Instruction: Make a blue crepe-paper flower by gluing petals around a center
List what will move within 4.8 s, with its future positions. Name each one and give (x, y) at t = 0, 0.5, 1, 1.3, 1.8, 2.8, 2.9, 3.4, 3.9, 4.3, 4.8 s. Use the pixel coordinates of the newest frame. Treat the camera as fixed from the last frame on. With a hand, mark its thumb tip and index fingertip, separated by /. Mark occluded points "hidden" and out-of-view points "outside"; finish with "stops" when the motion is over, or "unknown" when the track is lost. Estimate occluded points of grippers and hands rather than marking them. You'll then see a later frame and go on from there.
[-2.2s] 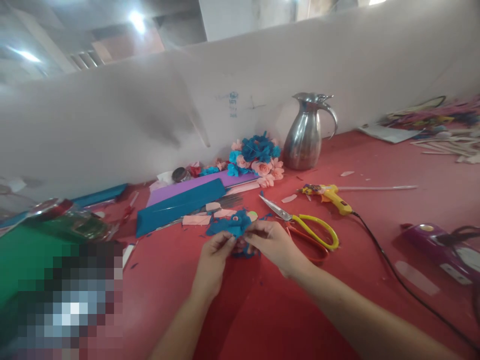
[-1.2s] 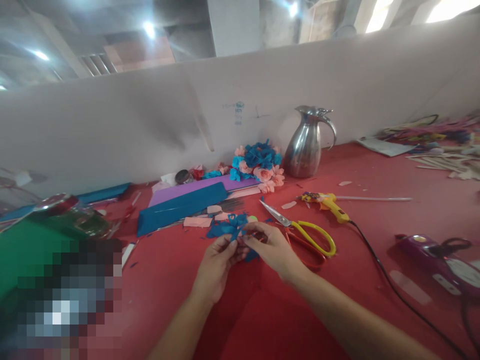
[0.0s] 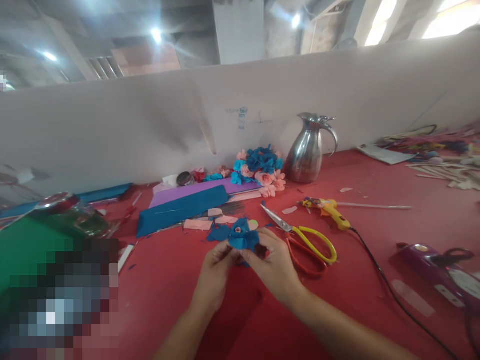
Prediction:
blue crepe-paper flower: (241, 235) (241, 239) (245, 234) (243, 234) (242, 233) (238, 234) (237, 235) (227, 240) (240, 247) stops
left hand: (244, 249)/(246, 244) (243, 251)/(247, 246) (240, 248)/(244, 241) (239, 247)/(241, 249) (240, 248)/(240, 240) (240, 249)/(240, 236) (240, 250)/(240, 239) (233, 243)/(237, 239) (236, 248)/(239, 244) stops
right hand: (242, 248)/(242, 253) (242, 250)/(239, 255) (240, 247)/(242, 247) (238, 247)/(240, 245) (238, 246)/(239, 245) (238, 249)/(244, 253) (237, 249)/(243, 254) (249, 235)/(246, 249) (248, 241)/(251, 244) (250, 236)/(250, 235) (252, 232)/(253, 231)

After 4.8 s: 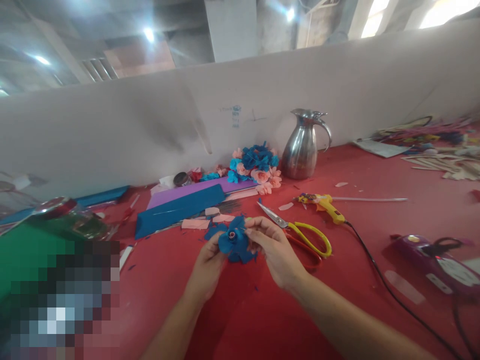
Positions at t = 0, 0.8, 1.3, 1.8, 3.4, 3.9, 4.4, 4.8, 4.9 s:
blue crepe-paper flower: (234, 241) (229, 233) (229, 234) (233, 236) (220, 229) (217, 229) (230, 295) (234, 290) (234, 290)
yellow hot glue gun: (325, 203) (325, 203) (325, 203) (325, 203) hidden (264, 212) (252, 237) (250, 243) (250, 243)
left hand: (234, 243)/(236, 243) (233, 248)/(230, 247) (232, 247)/(226, 243) (235, 254)/(234, 248) (221, 238)/(218, 241) (217, 239)/(216, 240) (215, 290)/(218, 295) (216, 287)/(221, 289) (216, 287)/(221, 289)
right hand: (245, 229)/(247, 229) (232, 248)/(234, 243) (237, 242)/(236, 238) (238, 249)/(240, 246) unknown

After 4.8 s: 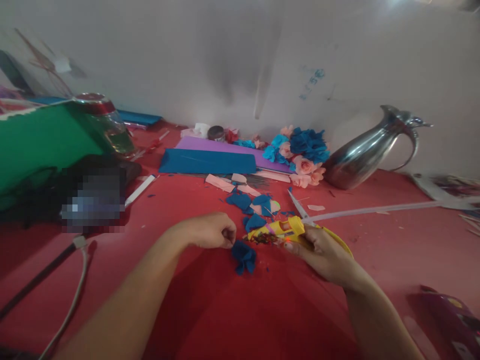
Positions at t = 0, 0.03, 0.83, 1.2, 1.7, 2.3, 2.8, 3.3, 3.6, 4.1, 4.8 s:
blue crepe-paper flower: (244, 257) (244, 257) (244, 256) (245, 257) (245, 256) (262, 194) (272, 202) (273, 202) (269, 204) (268, 204) (267, 209)
yellow hot glue gun: (292, 224) (292, 224) (279, 231) (278, 233) (288, 227) (359, 219) (361, 223) stops
left hand: (228, 246)/(231, 250) (228, 247)/(231, 250) (227, 246)/(231, 251) (229, 245)/(231, 250) (230, 246)/(233, 250) (254, 202)/(250, 204) (271, 219)/(264, 220) (275, 226)/(261, 223) (267, 216)/(265, 215) (268, 221)/(268, 214) (267, 221)/(273, 216)

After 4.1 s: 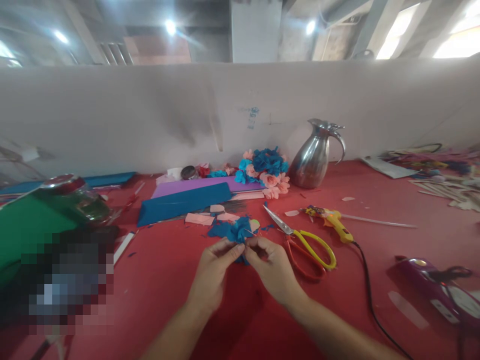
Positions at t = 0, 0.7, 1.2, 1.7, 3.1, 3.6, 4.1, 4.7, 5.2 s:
blue crepe-paper flower: (240, 231) (239, 236) (249, 248) (250, 250) (251, 260) (249, 259) (235, 235) (240, 235) (240, 233)
left hand: (243, 247)/(243, 240) (241, 248)/(246, 241) (243, 248)/(249, 251) (244, 250)/(251, 253) (247, 256)/(248, 269) (248, 258)/(246, 268) (242, 251)/(239, 243) (245, 251)/(246, 244) (245, 250)/(248, 244)
right hand: (244, 249)/(240, 253) (243, 251)/(241, 254) (257, 240)/(257, 251) (259, 239)/(262, 248) (258, 241)/(260, 250) (259, 243)/(263, 250) (242, 260)/(236, 259) (242, 261)/(239, 264) (242, 258)/(239, 262)

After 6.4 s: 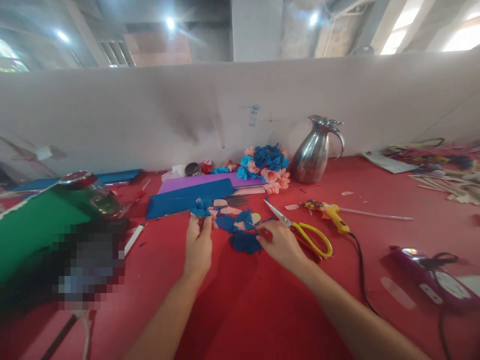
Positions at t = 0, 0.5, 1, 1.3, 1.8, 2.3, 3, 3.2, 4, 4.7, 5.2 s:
blue crepe-paper flower: (201, 209) (214, 219) (224, 228) (217, 225) (217, 227) stops
blue crepe-paper petal: (253, 233) (248, 230) (248, 232) (244, 231) (246, 232) (248, 231) (257, 217) (247, 230) (247, 230) (248, 229) (242, 237)
left hand: (211, 215)/(212, 218) (231, 222)/(230, 222) (246, 234)/(243, 225) (243, 231)/(239, 226) (244, 231)/(242, 223) (243, 234)/(242, 231) (242, 231)/(241, 226) (243, 230)/(241, 224) (243, 230)/(241, 225) (246, 232)/(245, 229) (246, 232)/(241, 226)
right hand: (260, 236)/(255, 233) (258, 237)/(259, 235) (251, 240)/(252, 229) (251, 234)/(251, 235) (252, 232)/(254, 236) (254, 228)/(253, 236) (264, 223)/(264, 217) (255, 230)/(253, 234) (249, 238)/(251, 238) (251, 237)/(253, 238) (251, 243)/(243, 236)

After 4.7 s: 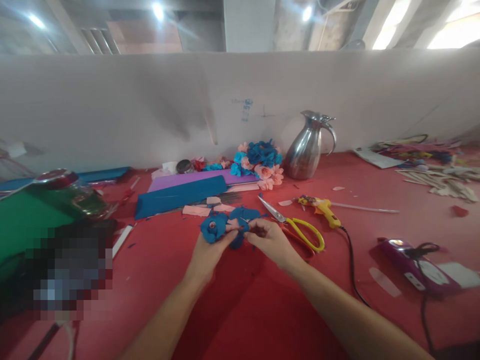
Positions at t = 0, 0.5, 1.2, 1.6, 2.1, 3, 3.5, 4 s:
blue crepe-paper flower: (213, 228) (211, 228) (206, 226) (208, 226) (214, 226) (216, 223) (222, 230) (224, 232)
yellow hot glue gun: (323, 207) (323, 207) (323, 207) (323, 207) (323, 207) (323, 207) (324, 203) (313, 189)
blue crepe-paper petal: (241, 227) (235, 236) (236, 233) (236, 230) (237, 231) (237, 232) (240, 241) (236, 244)
left hand: (240, 231)/(238, 228) (239, 231)/(234, 225) (236, 230)/(232, 223) (238, 233)/(233, 223) (238, 236)/(237, 223) (241, 232)/(238, 224) (242, 237)/(237, 236) (239, 242)/(233, 242)
right hand: (244, 235)/(247, 236) (244, 242)/(236, 234) (246, 237)/(238, 234) (248, 235)/(239, 232) (246, 235)/(237, 229) (241, 242)/(237, 231) (323, 207)/(327, 204) (304, 200)/(305, 205)

